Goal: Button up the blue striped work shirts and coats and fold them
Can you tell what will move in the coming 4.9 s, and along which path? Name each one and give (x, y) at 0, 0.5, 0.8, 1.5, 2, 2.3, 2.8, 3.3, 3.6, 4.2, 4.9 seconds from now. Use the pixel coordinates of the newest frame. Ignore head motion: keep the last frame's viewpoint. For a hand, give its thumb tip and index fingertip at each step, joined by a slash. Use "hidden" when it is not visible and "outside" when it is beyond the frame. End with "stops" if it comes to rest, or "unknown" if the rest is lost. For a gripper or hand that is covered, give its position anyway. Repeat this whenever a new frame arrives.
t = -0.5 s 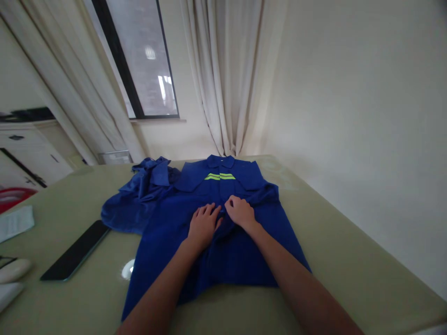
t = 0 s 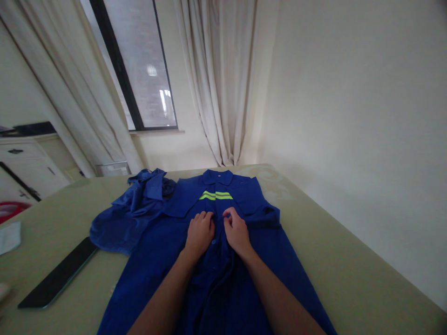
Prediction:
right hand: (227, 219)/(222, 216) (224, 222)/(222, 217) (226, 222)/(222, 218) (224, 222)/(221, 219) (223, 224)/(220, 223) (222, 224)/(221, 223) (221, 223)/(221, 224) (222, 222)/(220, 224) (221, 222)/(219, 226) (220, 219)/(218, 223) (225, 221)/(220, 217)

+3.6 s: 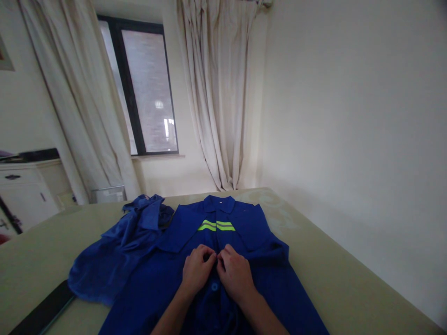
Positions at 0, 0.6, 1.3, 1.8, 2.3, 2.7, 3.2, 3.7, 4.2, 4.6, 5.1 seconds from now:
blue work shirt with neon stripes: (216, 273) (216, 272) (217, 274) (219, 307) (220, 302) (219, 301) (219, 298) (221, 300) (221, 317) (219, 303) (217, 315)
left hand: (212, 253)/(214, 257) (213, 250)/(215, 256) (213, 257)/(216, 256) (214, 320)/(222, 292) (214, 260)/(215, 264) (212, 259)/(217, 258) (212, 254)/(216, 258) (215, 260)/(221, 254) (212, 279)/(216, 277) (213, 252)/(215, 251) (217, 251)/(218, 251)
right hand: (221, 258)/(219, 263) (220, 254)/(218, 260) (226, 257)/(220, 251) (229, 267)/(223, 259) (223, 265)/(220, 265) (222, 263)/(219, 263) (221, 258)/(218, 263) (227, 256)/(223, 248) (224, 261)/(219, 252) (222, 257)/(216, 251) (222, 254)/(219, 252)

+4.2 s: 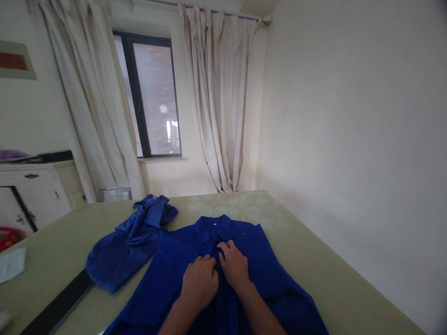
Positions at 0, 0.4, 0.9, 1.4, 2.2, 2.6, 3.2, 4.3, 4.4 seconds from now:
blue work shirt with neon stripes: (219, 296) (218, 286) (216, 294) (216, 296) (215, 298) (214, 298) (217, 296) (210, 297) (209, 288)
left hand: (212, 265)/(216, 265) (213, 245)/(215, 244) (217, 243)/(218, 243) (214, 240)/(217, 241) (214, 240)/(216, 240) (214, 239)/(216, 240) (217, 244)/(220, 237) (222, 317)/(229, 316) unknown
right hand: (223, 252)/(219, 245) (221, 248)/(216, 244) (221, 246)/(218, 244) (220, 243)/(218, 244) (219, 242)/(216, 244) (217, 243)/(214, 245) (230, 235)/(228, 236) (240, 234)/(238, 229) (249, 229)/(248, 225)

